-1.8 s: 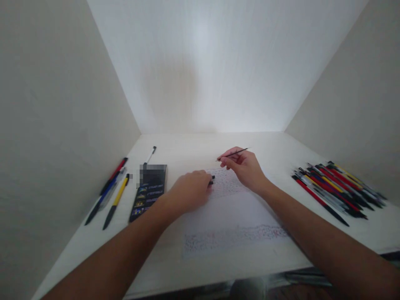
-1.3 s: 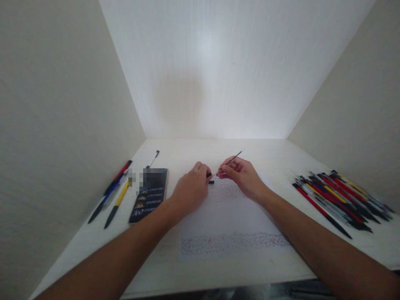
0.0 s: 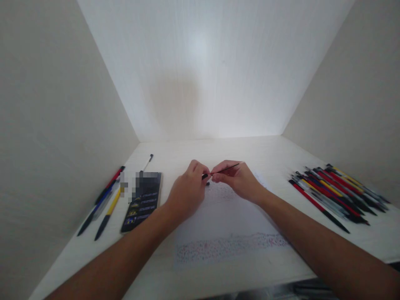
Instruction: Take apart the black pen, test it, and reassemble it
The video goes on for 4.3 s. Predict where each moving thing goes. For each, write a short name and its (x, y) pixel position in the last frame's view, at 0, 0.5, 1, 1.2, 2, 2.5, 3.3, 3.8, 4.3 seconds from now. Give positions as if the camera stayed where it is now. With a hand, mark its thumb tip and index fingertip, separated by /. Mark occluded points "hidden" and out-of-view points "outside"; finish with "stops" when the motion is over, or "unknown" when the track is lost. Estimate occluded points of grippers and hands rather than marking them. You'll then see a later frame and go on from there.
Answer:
thin ink refill: (224, 169) (222, 171) (223, 167) (226, 165) (222, 168) (222, 168) (220, 166) (211, 184) (214, 185)
black pen barrel: (204, 177) (205, 176) (184, 174) (185, 174) (191, 172) (195, 170) (196, 170) (180, 165) (190, 168)
left hand: (205, 174)/(208, 176) (208, 175)/(208, 177) (189, 160)/(193, 163) (186, 161)/(185, 163) unknown
right hand: (213, 177)/(213, 175) (213, 173)/(209, 175) (218, 167)/(222, 159) (219, 166)/(228, 152) (216, 171)/(223, 152) (217, 169)/(222, 155) (216, 171)/(214, 171) (208, 187)/(213, 197) (210, 185)/(213, 195)

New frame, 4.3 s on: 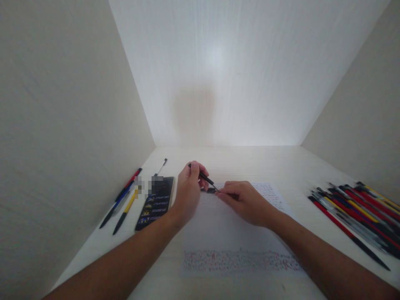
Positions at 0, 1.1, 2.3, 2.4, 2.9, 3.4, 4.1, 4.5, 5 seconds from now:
thin ink refill: (225, 194) (224, 192) (236, 173) (236, 171) (244, 166) (237, 170) (229, 176) stops
black pen barrel: (202, 175) (196, 170) (210, 178) (212, 177) (211, 176) (214, 179) (211, 178) stops
black tapered pen grip section: (207, 190) (207, 190) (212, 185) (215, 184) (219, 178) (224, 183) stops
left hand: (196, 160)/(205, 172) (194, 159)/(200, 168) (205, 185)/(207, 188) (208, 184)/(209, 187) (211, 179)/(213, 183) (221, 188)/(218, 189) (225, 191)/(220, 187) (222, 192)/(213, 191) (224, 192)/(213, 191)
right hand: (220, 194)/(223, 205) (221, 194)/(227, 206) (228, 176)/(231, 175) (231, 173)/(233, 172) (237, 167)/(240, 165) (230, 173)/(247, 148) (227, 180)/(233, 155) (228, 180)/(232, 156) (226, 182)/(231, 157)

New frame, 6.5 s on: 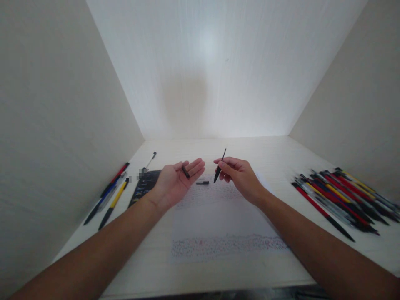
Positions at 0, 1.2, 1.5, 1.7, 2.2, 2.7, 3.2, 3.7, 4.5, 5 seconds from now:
thin ink refill: (221, 163) (225, 165) (229, 170) (227, 169) (231, 163) (224, 158) (224, 156) (226, 160) (218, 166) (221, 161)
black pen barrel: (186, 172) (194, 170) (198, 173) (200, 176) (208, 183) (205, 183) (204, 181) (203, 185) (198, 178) (197, 176)
black tapered pen grip section: (217, 174) (226, 176) (233, 189) (231, 190) (226, 184) (219, 177) (217, 175) (221, 179) (216, 176) (217, 173)
left hand: (186, 165)/(187, 159) (194, 170)/(199, 171) (200, 176)/(205, 176) (201, 177)/(203, 183) (222, 186)/(219, 187) (217, 184)/(219, 186) (215, 182)/(218, 184) (217, 185)/(219, 190) (214, 181)/(217, 187) (214, 176)/(214, 179)
right hand: (219, 162)/(214, 165) (223, 161)/(219, 168) (222, 162)/(223, 169) (222, 163)/(222, 169) (231, 156)/(228, 163) (222, 160)/(215, 161) (221, 162)/(218, 158) (226, 160)/(231, 138) (217, 169)/(218, 151) (219, 164)/(225, 143)

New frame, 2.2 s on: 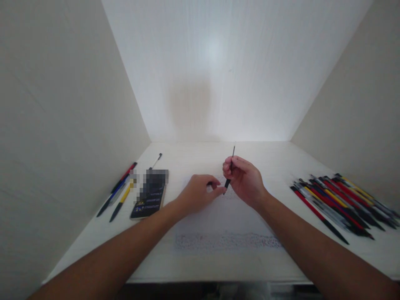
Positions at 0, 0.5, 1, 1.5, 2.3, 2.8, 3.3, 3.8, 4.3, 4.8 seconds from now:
thin ink refill: (231, 165) (225, 160) (225, 159) (226, 163) (220, 168) (222, 163) (227, 164) (223, 165) (223, 166) (220, 166)
black pen barrel: (209, 183) (207, 183) (206, 181) (205, 185) (201, 178) (200, 177) (201, 177) stops
black tapered pen grip section: (226, 185) (220, 178) (218, 176) (221, 179) (217, 177) (219, 174) (227, 173) (225, 175) stops
left hand: (223, 187)/(220, 188) (218, 184)/(220, 187) (216, 183)/(218, 184) (218, 186)/(220, 190) (216, 181)/(218, 187) (215, 177)/(215, 180) (198, 179)/(204, 177) (202, 179)/(205, 185) (208, 182)/(209, 183) (206, 183)/(205, 185)
right hand: (231, 159)/(229, 165) (223, 162)/(217, 163) (222, 164)/(219, 160) (226, 162)/(231, 142) (218, 170)/(220, 154) (220, 166)/(226, 147) (223, 161)/(222, 165) (221, 165)/(221, 170) stops

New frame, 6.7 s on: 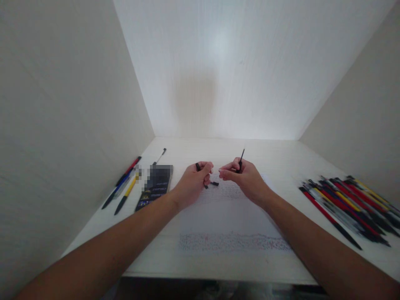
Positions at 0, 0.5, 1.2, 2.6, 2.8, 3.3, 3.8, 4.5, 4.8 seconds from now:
left hand: (215, 166)/(212, 171) (214, 166)/(214, 172) (212, 165)/(213, 171) (213, 164)/(212, 169) (214, 166)/(212, 170) (215, 167)/(214, 174) (219, 171)/(214, 179) (199, 150)/(211, 154) (198, 151)/(208, 155)

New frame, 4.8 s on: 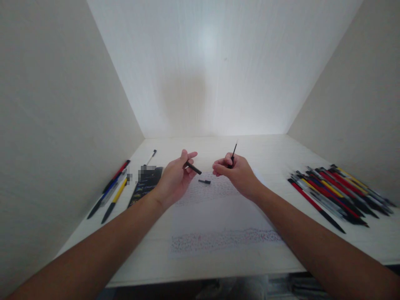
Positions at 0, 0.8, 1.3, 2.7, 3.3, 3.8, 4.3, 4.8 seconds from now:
thin ink refill: (233, 155) (239, 152) (241, 153) (238, 152) (236, 154) (233, 159) (220, 168) (230, 159)
black pen barrel: (193, 167) (200, 165) (202, 164) (202, 168) (204, 169) (206, 179) (187, 168) (192, 168)
black tapered pen grip section: (231, 163) (236, 159) (238, 159) (236, 160) (234, 162) (233, 163) (224, 173) (230, 166)
small black pen clicker: (206, 182) (206, 182) (206, 182) (206, 182) (206, 182) (205, 182) (204, 182) (205, 167)
left hand: (187, 150)/(198, 153) (193, 155)/(198, 157) (200, 162)/(201, 161) (204, 164)/(202, 166) (205, 164)/(204, 167) (211, 168)/(212, 167) (188, 162)/(188, 153) (205, 167)/(202, 162)
right hand: (215, 166)/(231, 166) (219, 163)/(235, 164) (221, 160)/(238, 162) (220, 164)/(235, 163) (216, 165)/(233, 167) (215, 163)/(231, 170) (211, 179)/(216, 179) (213, 170)/(229, 170)

